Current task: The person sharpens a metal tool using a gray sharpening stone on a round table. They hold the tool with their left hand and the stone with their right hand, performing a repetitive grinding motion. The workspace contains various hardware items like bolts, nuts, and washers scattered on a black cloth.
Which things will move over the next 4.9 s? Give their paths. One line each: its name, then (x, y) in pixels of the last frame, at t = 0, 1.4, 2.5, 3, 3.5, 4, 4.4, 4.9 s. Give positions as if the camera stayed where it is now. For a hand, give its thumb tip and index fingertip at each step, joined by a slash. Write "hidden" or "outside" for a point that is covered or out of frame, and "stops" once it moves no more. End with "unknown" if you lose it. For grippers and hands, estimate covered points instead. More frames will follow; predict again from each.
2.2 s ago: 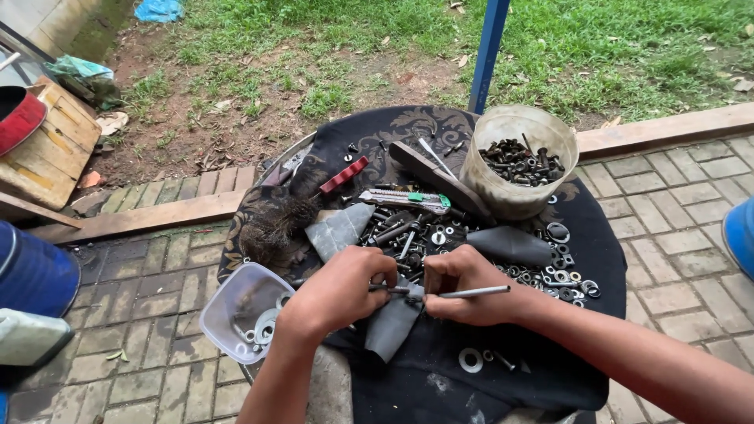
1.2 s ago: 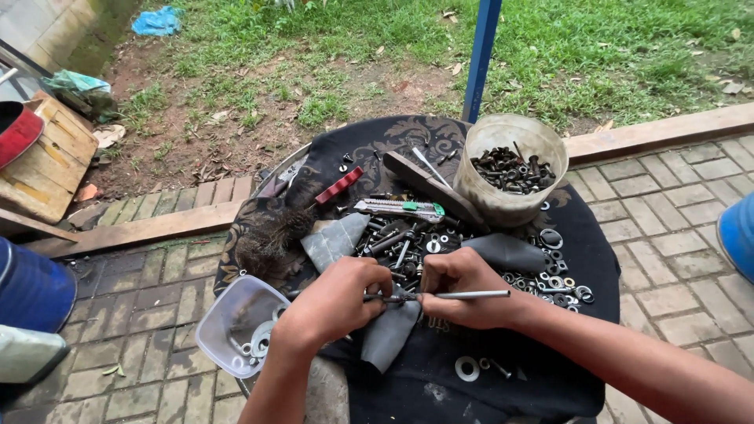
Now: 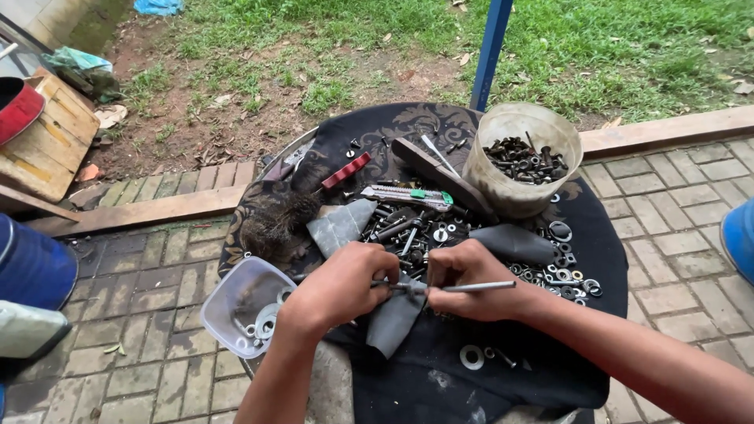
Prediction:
left hand: (387, 289)/(393, 288) (387, 289)/(393, 286) (390, 275)/(397, 278) (389, 275)/(394, 277) (386, 269)/(394, 274) (387, 281)/(392, 274) stops

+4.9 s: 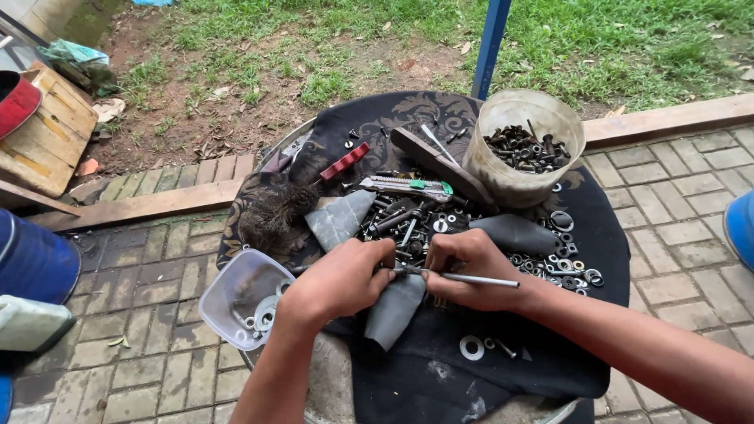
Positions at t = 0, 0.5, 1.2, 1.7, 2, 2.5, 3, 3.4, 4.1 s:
left hand: (387, 271)/(391, 270) (389, 267)/(395, 264) (389, 274)/(393, 267) (390, 269)/(394, 266) (392, 267)/(392, 266) (395, 263)/(386, 268) stops

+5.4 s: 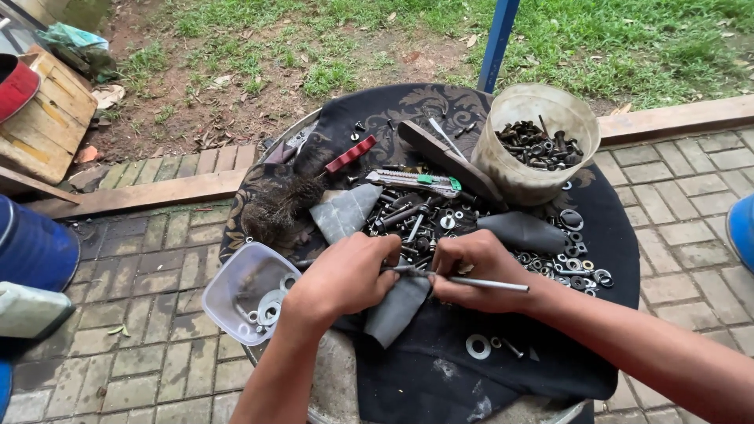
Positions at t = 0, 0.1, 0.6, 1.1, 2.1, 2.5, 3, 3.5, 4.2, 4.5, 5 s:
left hand: (392, 275)/(390, 263) (393, 274)/(391, 265) (393, 275)/(394, 270) (392, 273)/(391, 271) (393, 262)/(396, 265) (395, 260)/(393, 265) (399, 259)/(386, 270) (397, 258)/(382, 271) (398, 256)/(384, 268) (390, 272)/(395, 263) (393, 275)/(393, 266)

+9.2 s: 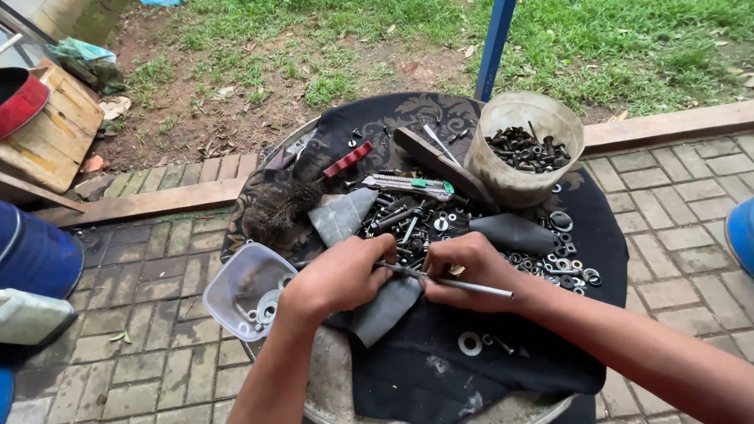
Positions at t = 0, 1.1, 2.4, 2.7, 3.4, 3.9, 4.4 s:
left hand: (388, 271)/(389, 262) (386, 274)/(390, 267) (387, 275)/(390, 268) (389, 272)/(388, 268) (391, 270)/(390, 271) (394, 264)/(381, 274) (393, 261)/(381, 275)

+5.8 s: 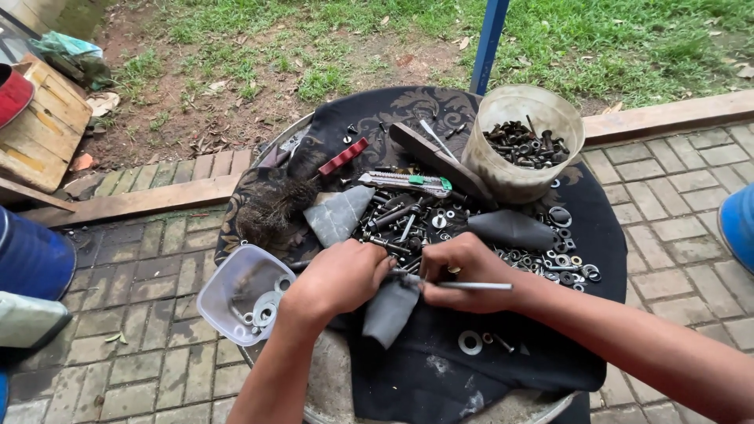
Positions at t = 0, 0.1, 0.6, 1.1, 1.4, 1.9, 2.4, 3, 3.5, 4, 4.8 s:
thin silver metal rod tool: (464, 285) (466, 285) (480, 276) (484, 268) (483, 267) (482, 264) (487, 260) (481, 292) (478, 290) (485, 282) (476, 296)
slim dark metal bolt: hidden hidden hidden hidden hidden (395, 250) (400, 286) (399, 294) stops
left hand: (390, 260)/(377, 276) (391, 260)/(377, 276) (387, 262)/(383, 259) (378, 267)/(376, 254) (387, 239)/(382, 242) (386, 251)/(385, 243) (399, 295)/(401, 285) (399, 297)/(397, 288) stops
right hand: (418, 286)/(434, 287) (420, 286)/(437, 288) (429, 262)/(449, 267) (435, 251)/(456, 258) (435, 249)/(456, 255) (436, 249)/(453, 254) (438, 251)/(441, 250) (431, 300)/(450, 298) (430, 297)/(446, 294) (430, 295)/(449, 294) (435, 307)/(447, 304)

